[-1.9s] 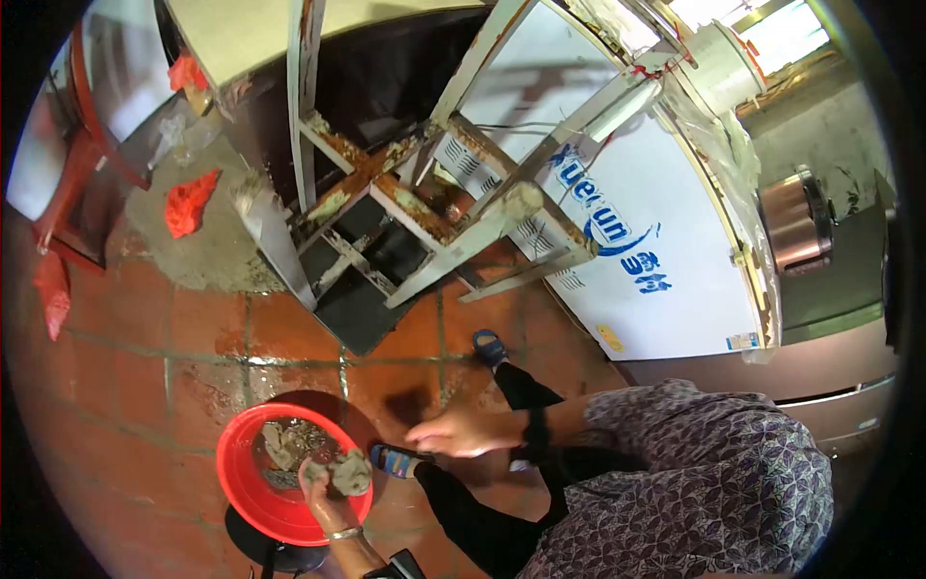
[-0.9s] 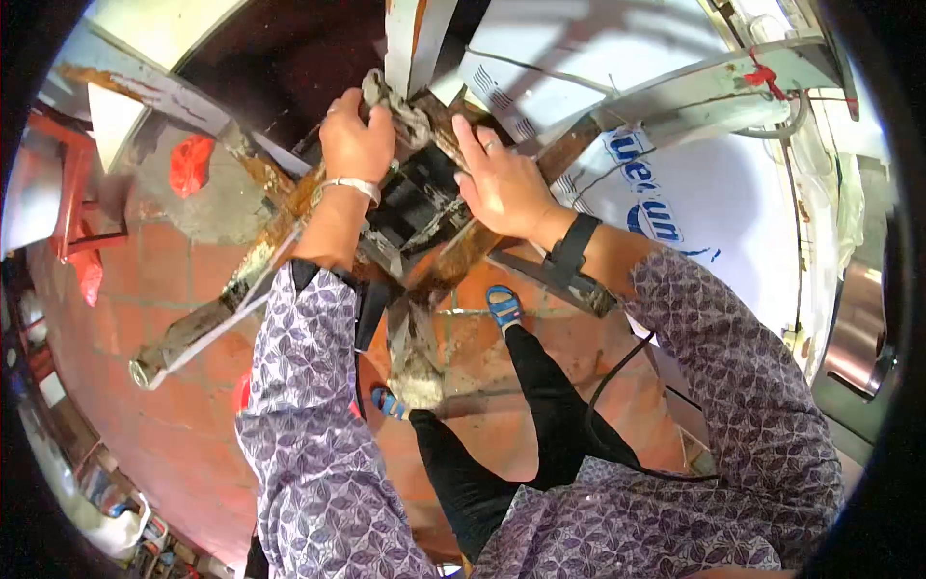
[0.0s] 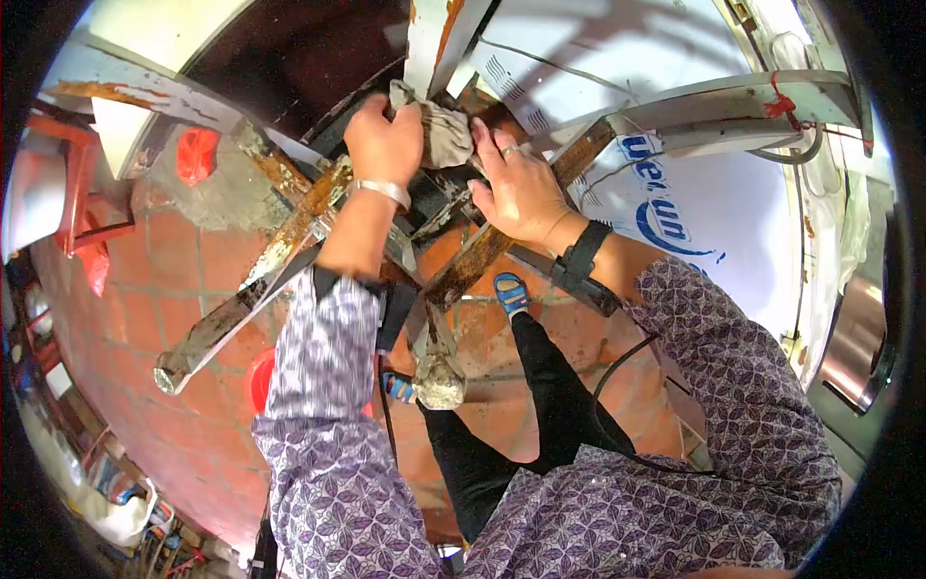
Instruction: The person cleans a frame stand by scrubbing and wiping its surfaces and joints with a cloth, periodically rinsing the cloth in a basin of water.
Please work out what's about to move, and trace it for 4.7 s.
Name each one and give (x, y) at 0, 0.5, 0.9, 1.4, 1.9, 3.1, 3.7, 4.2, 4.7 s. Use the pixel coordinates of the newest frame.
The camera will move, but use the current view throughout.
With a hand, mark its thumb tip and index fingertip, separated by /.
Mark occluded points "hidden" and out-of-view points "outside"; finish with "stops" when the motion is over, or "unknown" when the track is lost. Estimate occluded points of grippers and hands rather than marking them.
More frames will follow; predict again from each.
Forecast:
grey cleaning cloth: (437, 130) (432, 131) (389, 126) (427, 131) (365, 170) (110, 72) hidden hidden hidden
left hand: (408, 96)/(393, 97) (405, 93)/(387, 90) (380, 99)/(370, 99) (409, 94)/(386, 89) (344, 142)/(326, 137) (100, 95)/(87, 91) unknown

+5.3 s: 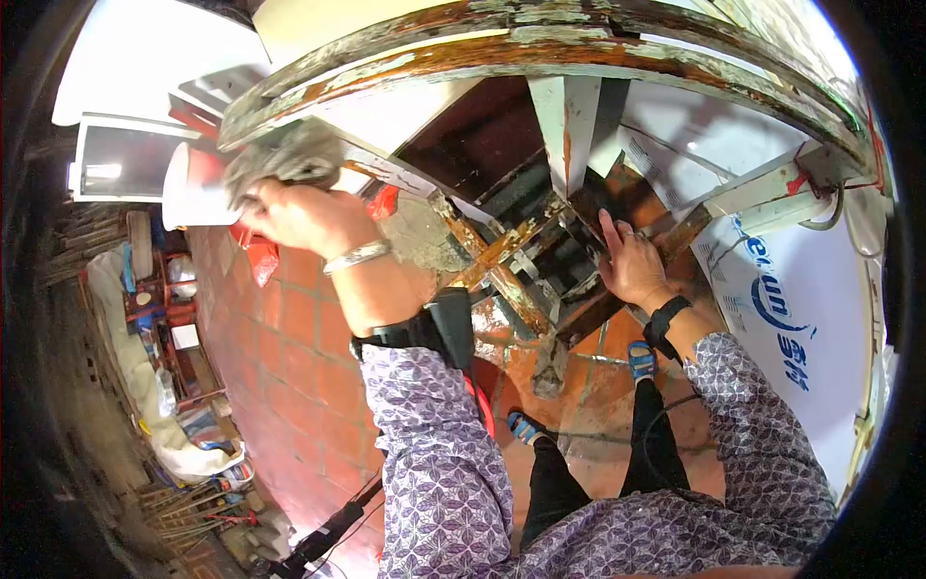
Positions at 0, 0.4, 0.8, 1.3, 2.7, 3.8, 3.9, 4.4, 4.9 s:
grey cleaning cloth: (287, 159) (399, 191) (446, 206) (431, 230) hidden (521, 115) (538, 166) (553, 188) (566, 251)
left hand: (254, 166)/(250, 150) (391, 170)/(373, 181) (441, 189)/(424, 196) (445, 222)/(432, 223) (375, 113)/(372, 113) (502, 65)/(525, 54) (545, 114)/(558, 99) (547, 138)/(560, 127) (560, 227)/(564, 216)

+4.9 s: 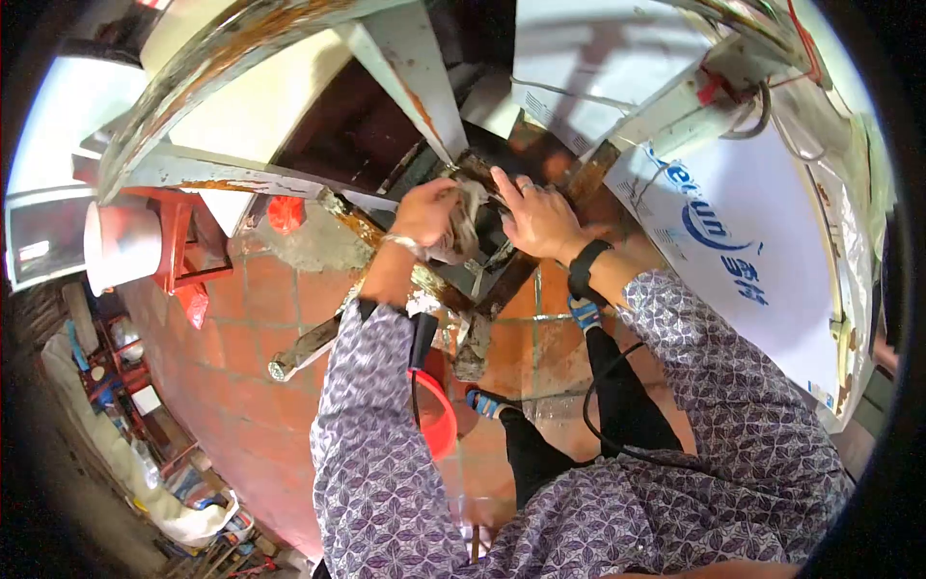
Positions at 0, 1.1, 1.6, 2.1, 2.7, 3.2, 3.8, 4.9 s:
grey cleaning cloth: (464, 220) (466, 206) (443, 152) (421, 143) (628, 62) (636, 50) (561, 185) (562, 291)
left hand: (453, 197)/(456, 185) (495, 324)/(470, 288) (485, 322)/(482, 312) (485, 327)/(489, 314) (472, 329)/(474, 319) (471, 329)/(474, 316) (476, 327)/(478, 317) (463, 334)/(464, 324)
right hand: (514, 214)/(504, 164) (553, 203)/(530, 193) (438, 153)/(469, 98) (471, 151)/(450, 108) (645, 131)/(634, 121) (655, 125)/(645, 120) (612, 221)/(605, 216) (627, 328)/(630, 321)

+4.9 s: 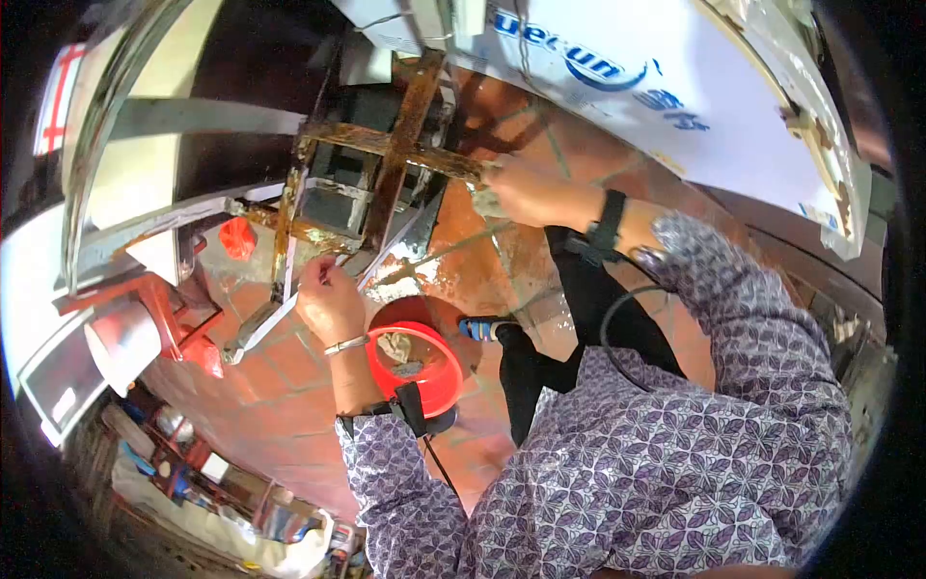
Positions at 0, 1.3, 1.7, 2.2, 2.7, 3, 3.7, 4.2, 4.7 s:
grey cleaning cloth: (489, 194) (521, 237) (472, 258) (453, 305) (415, 216) (400, 224) stops
left hand: (328, 265)/(329, 257) (493, 407)/(496, 405) (490, 420)/(493, 415) (501, 435)/(502, 434) (493, 428)/(494, 428) (453, 436)/(451, 430) (454, 455)/(458, 454) (509, 417)/(501, 406) outside
right hand: (496, 197)/(501, 190) (478, 301)/(481, 282) (424, 341)/(424, 328) (404, 380)/(400, 375) (389, 296)/(383, 276) (477, 338)/(478, 328) (626, 363)/(620, 349) (715, 358)/(712, 353) (691, 392)/(687, 384)

